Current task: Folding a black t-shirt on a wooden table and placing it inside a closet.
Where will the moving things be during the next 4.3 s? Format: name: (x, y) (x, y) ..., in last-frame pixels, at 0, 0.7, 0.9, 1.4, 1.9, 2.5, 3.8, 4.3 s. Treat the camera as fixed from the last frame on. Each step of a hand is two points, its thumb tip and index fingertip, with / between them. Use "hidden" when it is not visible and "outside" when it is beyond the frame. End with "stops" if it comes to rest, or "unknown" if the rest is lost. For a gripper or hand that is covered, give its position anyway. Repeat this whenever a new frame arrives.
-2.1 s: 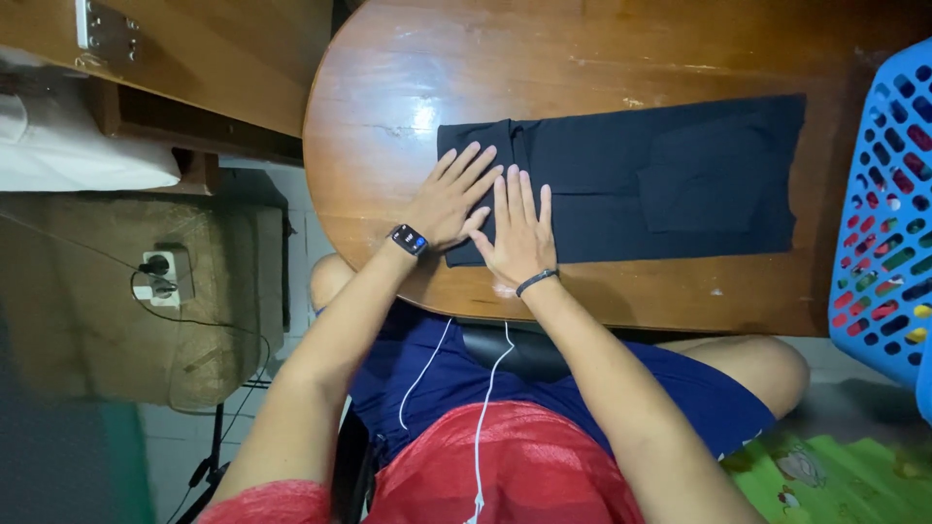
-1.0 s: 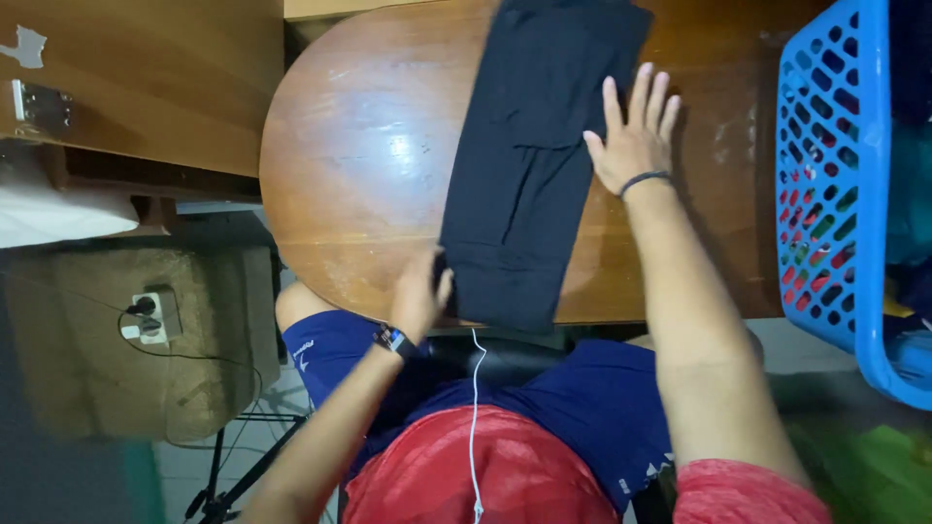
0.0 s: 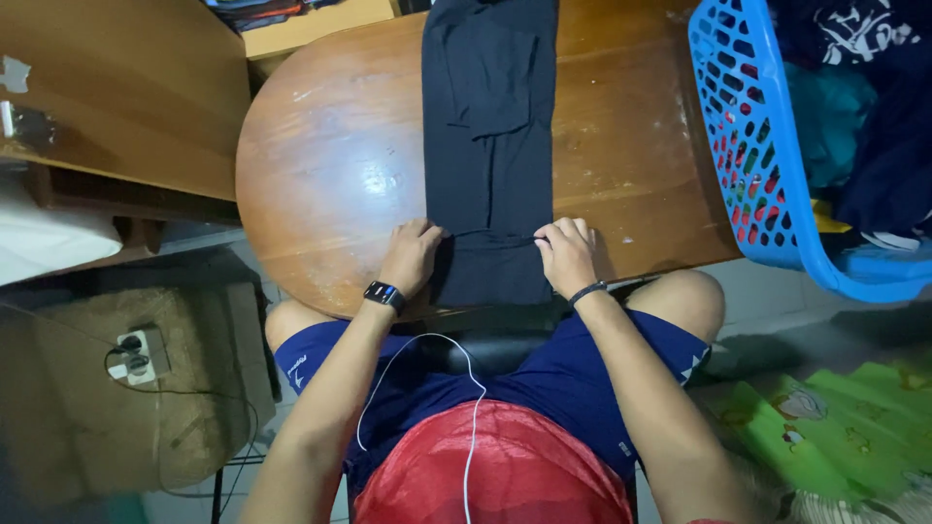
black t-shirt: (489, 150) (490, 155) (490, 155) (490, 155) (494, 172) (494, 152) stops
left hand: (439, 238)/(440, 240) (468, 260)/(481, 226) (449, 242)/(450, 204) (461, 320)/(468, 254) (431, 328)/(467, 274) (444, 226)/(443, 240) (491, 238)/(493, 189) (498, 211)/(492, 191)
right hand: (537, 242)/(539, 236) (493, 272)/(516, 226) (499, 283)/(524, 230) (549, 291)/(524, 257) (538, 321)/(527, 281) (557, 204)/(556, 213) (503, 223)/(524, 190) (519, 192)/(534, 193)

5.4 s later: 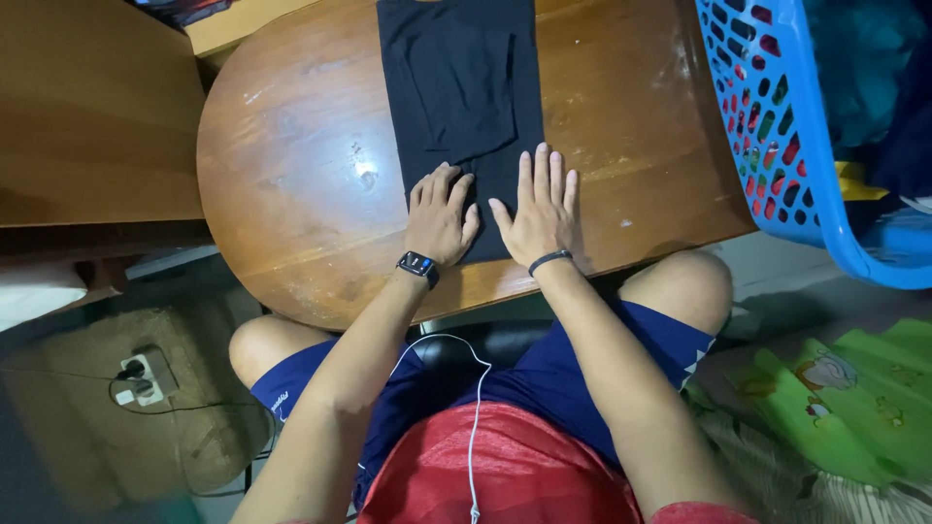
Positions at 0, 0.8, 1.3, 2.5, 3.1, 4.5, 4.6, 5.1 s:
black t-shirt: (465, 128) (465, 128) (465, 128) (463, 182) (463, 184) (461, 182) (461, 182) (470, 188)
left hand: (476, 206)/(470, 176) (448, 273)/(457, 215) (442, 276)/(444, 216) (411, 238)/(413, 241) (415, 231)/(395, 213) (476, 270)/(480, 206) (474, 269)/(482, 210) (445, 258)/(462, 237)
right hand: (492, 197)/(525, 155) (503, 264)/(506, 203) (529, 248)/(508, 206) (520, 200)/(535, 174) (528, 208)/(522, 192) (470, 257)/(478, 200) (466, 265)/(479, 203) (477, 271)/(476, 218)

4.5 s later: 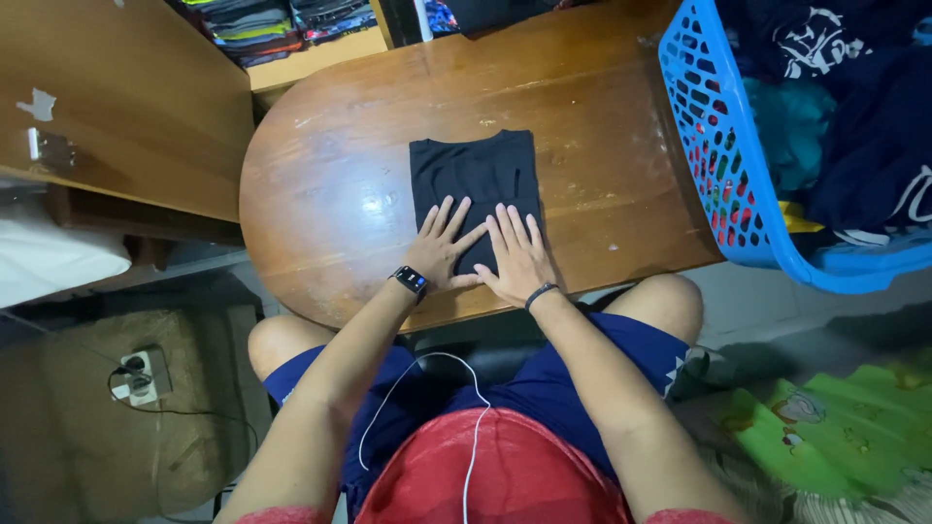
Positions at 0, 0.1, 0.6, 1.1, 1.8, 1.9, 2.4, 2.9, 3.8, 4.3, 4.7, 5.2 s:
black t-shirt: (475, 201) (475, 201) (481, 207) (481, 242) (473, 231) (474, 225) (477, 225) (477, 225) (480, 261) (426, 264) (393, 229) (356, 171)
left hand: (481, 281)/(488, 224) (479, 282)/(489, 228) (453, 271)/(470, 251) (437, 294)/(435, 284) (418, 215)/(414, 220) (419, 210)/(413, 216) (483, 229)/(489, 204) (493, 232)/(498, 203) (454, 263)/(445, 258) (372, 242)/(417, 247) (347, 211)/(336, 203) (330, 133)/(327, 137)
right hand: (477, 266)/(488, 216) (473, 273)/(488, 220) (482, 282)/(485, 233) (490, 329)/(488, 275) (517, 207)/(529, 197) (517, 201)/(531, 191) (486, 220)/(479, 193) (471, 234)/(493, 192) (476, 266)/(499, 252) (438, 261)/(435, 223) (397, 226)/(397, 175) (423, 143)/(439, 116)

